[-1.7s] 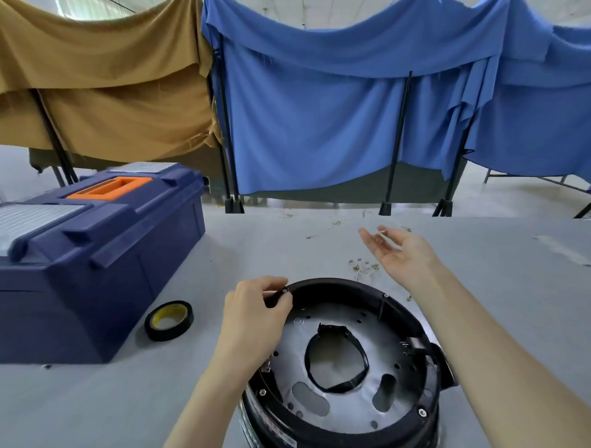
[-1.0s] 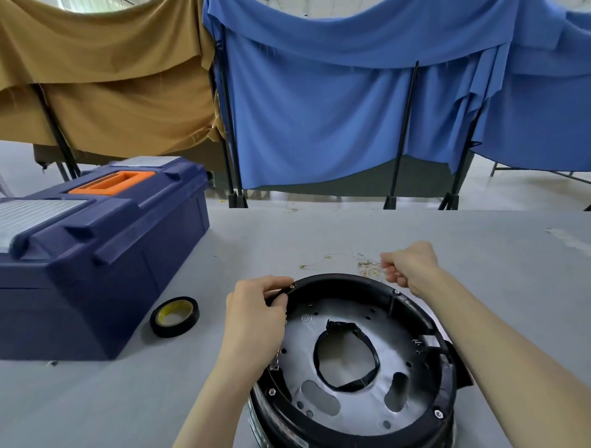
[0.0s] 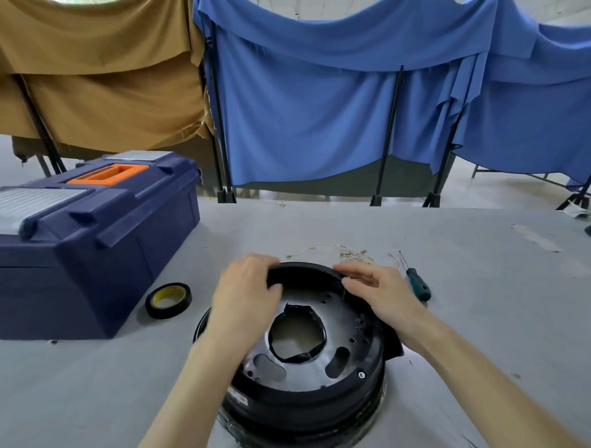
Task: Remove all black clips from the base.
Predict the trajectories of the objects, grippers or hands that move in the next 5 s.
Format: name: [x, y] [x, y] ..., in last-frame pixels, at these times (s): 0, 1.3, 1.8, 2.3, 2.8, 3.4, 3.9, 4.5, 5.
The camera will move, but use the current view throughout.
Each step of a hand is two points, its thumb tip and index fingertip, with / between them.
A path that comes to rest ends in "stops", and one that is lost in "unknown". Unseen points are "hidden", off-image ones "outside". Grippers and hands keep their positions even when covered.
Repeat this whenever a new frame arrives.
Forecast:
round black appliance base: [297, 347] [294, 354] [295, 354] [295, 354] [293, 355] [295, 353] [294, 353] [296, 355] [296, 361]
black power socket: hidden hidden hidden hidden hidden hidden hidden [367, 309] [346, 283]
left hand: [272, 282]/[281, 267] [398, 325]/[364, 332] [384, 315]/[369, 324] [382, 314]/[364, 326] [380, 314]/[362, 325] [382, 307]/[363, 329] [379, 311]/[360, 326] [386, 318]/[365, 330] [369, 296]/[355, 311]
right hand: [343, 280]/[331, 264] [334, 281]/[330, 276] [336, 283]/[329, 274] [336, 283]/[330, 273] [336, 284]/[330, 274] [338, 283]/[331, 273] [336, 285]/[331, 274] [338, 283]/[331, 273] [344, 290]/[333, 279]

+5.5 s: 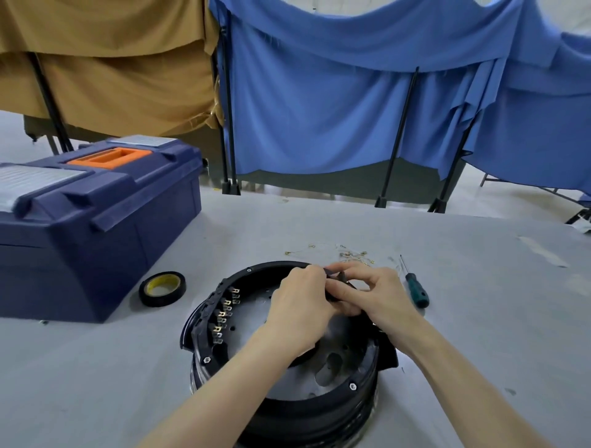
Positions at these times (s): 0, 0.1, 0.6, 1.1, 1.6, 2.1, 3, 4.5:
round black appliance base: [286, 351] [286, 351] [290, 346] [291, 347] [326, 359] [370, 368] [367, 371] [367, 375]
black power socket: [338, 276] [337, 272] [381, 283] [386, 285] hidden hidden hidden hidden
black and red rocker switch: [232, 295] [232, 295] [232, 295] [232, 295] [232, 295] [232, 295] hidden [289, 306]
left hand: [361, 302]/[338, 290] [360, 301]/[334, 283] [268, 283]/[254, 264] [261, 271]/[253, 264] [266, 265]/[283, 266] [287, 293]/[298, 295] [275, 306]/[291, 292] [267, 312]/[292, 298]
right hand: [326, 283]/[326, 289] [331, 270]/[326, 272] [375, 282]/[388, 282] [398, 282]/[383, 278] [348, 291]/[338, 265] [374, 288]/[374, 272] [303, 308]/[316, 315] [316, 320]/[311, 327]

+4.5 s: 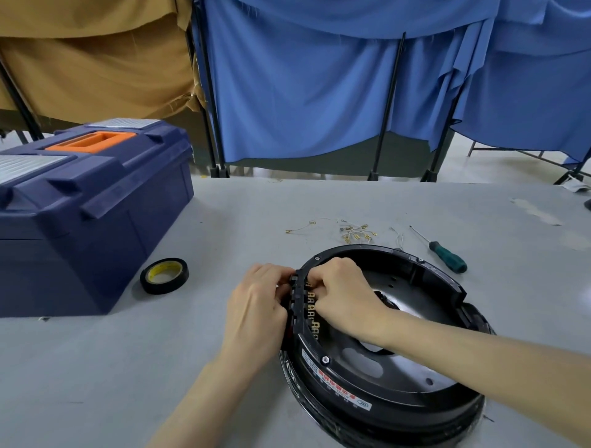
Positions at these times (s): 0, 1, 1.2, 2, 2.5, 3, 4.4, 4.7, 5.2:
round black appliance base: [384, 342] [385, 338] [382, 338] [358, 345] [362, 342] [364, 341] [357, 344] stops
black and red rocker switch: [299, 282] [290, 281] [286, 279] [301, 256] [403, 259] [410, 265] stops
black and red rocker switch: [307, 297] [307, 297] [307, 297] [307, 297] [307, 297] [307, 297] [279, 294] stops
left hand: [276, 290]/[300, 274] [282, 287]/[291, 283] [277, 282]/[287, 282] [288, 262]/[283, 238] [296, 281]/[303, 265] [296, 278]/[304, 260] [266, 295]/[275, 282] [266, 297]/[274, 284] [263, 298]/[274, 287]
right hand: [326, 294]/[322, 301] [312, 284]/[312, 291] [310, 281]/[307, 293] [301, 258]/[302, 253] [409, 255]/[403, 257] [427, 258]/[413, 257] [283, 295]/[286, 306] [282, 293]/[295, 301] [284, 290]/[290, 299]

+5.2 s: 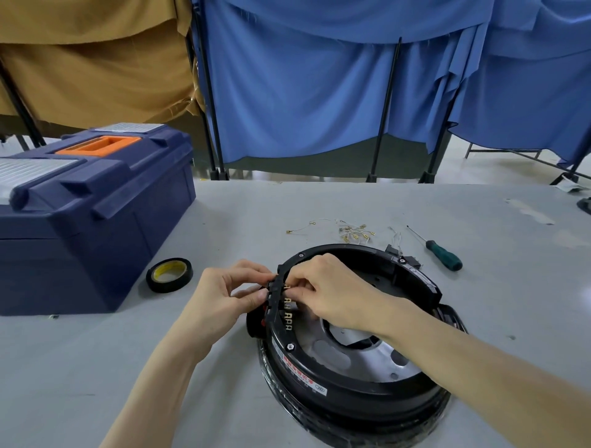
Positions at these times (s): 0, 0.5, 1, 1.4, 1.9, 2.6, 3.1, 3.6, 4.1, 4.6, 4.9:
black and red rocker switch: [279, 290] [276, 289] [276, 290] [273, 290] [264, 287] [273, 253] [385, 212] [417, 256] stops
left hand: [266, 294]/[276, 283] [265, 293]/[274, 282] [265, 291]/[274, 290] [265, 296]/[274, 291] [263, 297]/[274, 286] [271, 258]/[267, 251] [289, 287]/[288, 257] [295, 289]/[294, 257] [283, 262]/[291, 257] [268, 290]/[273, 285] [267, 316]/[269, 289]
right hand: [285, 286]/[291, 295] [300, 295]/[302, 295] [301, 296]/[305, 297] [300, 295]/[300, 300] [284, 289]/[291, 299] [271, 270]/[273, 256] [390, 210]/[383, 206] [433, 256]/[416, 251] [402, 211]/[393, 209] [282, 306]/[285, 308] [285, 302]/[287, 310]

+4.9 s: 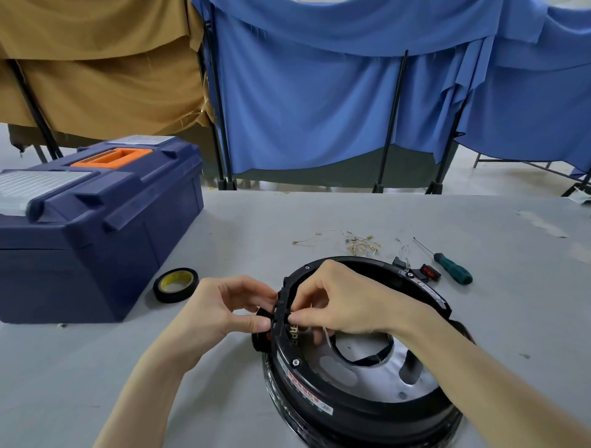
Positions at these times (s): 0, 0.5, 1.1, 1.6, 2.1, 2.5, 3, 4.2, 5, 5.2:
black and red rocker switch: [284, 317] [282, 316] [283, 316] [283, 315] [281, 314] [281, 309] [282, 309] [277, 308] [265, 303] [256, 290]
left hand: [273, 330]/[275, 302] [276, 322]/[280, 308] [277, 324]/[275, 316] [278, 323]/[275, 314] [276, 321]/[275, 314] [273, 317]/[276, 308] [274, 315]/[276, 308] [269, 311]/[276, 306] [268, 307]/[271, 300] [256, 286]/[261, 284]
right hand: [291, 316]/[293, 324] [293, 320]/[296, 326] [294, 318]/[296, 325] [291, 314]/[297, 325] [283, 314]/[293, 322] [284, 306]/[292, 316] [288, 307]/[296, 315] [297, 306]/[306, 309] [284, 308]/[302, 314] [288, 288]/[304, 298]

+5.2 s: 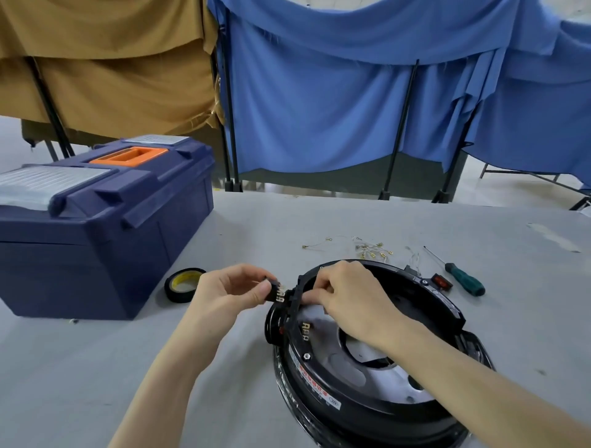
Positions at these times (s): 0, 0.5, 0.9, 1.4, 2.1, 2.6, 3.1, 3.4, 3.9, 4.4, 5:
black and red rocker switch: [275, 292] [307, 267] [435, 244] [450, 279] [458, 286] stops
black and red rocker switch: [301, 331] [301, 331] [301, 331] [301, 331] [301, 331] [301, 331] [293, 323] [291, 323] [290, 321] [286, 316] [281, 317]
left hand: [270, 287]/[276, 286] [285, 261]/[287, 260] [302, 309]/[321, 272] [307, 313]/[321, 274] [308, 312]/[320, 273] [296, 294]/[295, 286] [284, 345]/[288, 315] [288, 346]/[282, 317] [288, 348]/[281, 319] [288, 342]/[278, 318] [291, 346]/[283, 320]
right hand: [302, 291]/[317, 302] [302, 272]/[304, 262] [433, 238]/[422, 237] [450, 267]/[445, 269] [454, 255]/[443, 258] [325, 293]/[325, 298] [299, 326]/[307, 332] [303, 321]/[313, 328] [307, 315]/[318, 326] [306, 314]/[320, 325] [306, 319]/[312, 328]

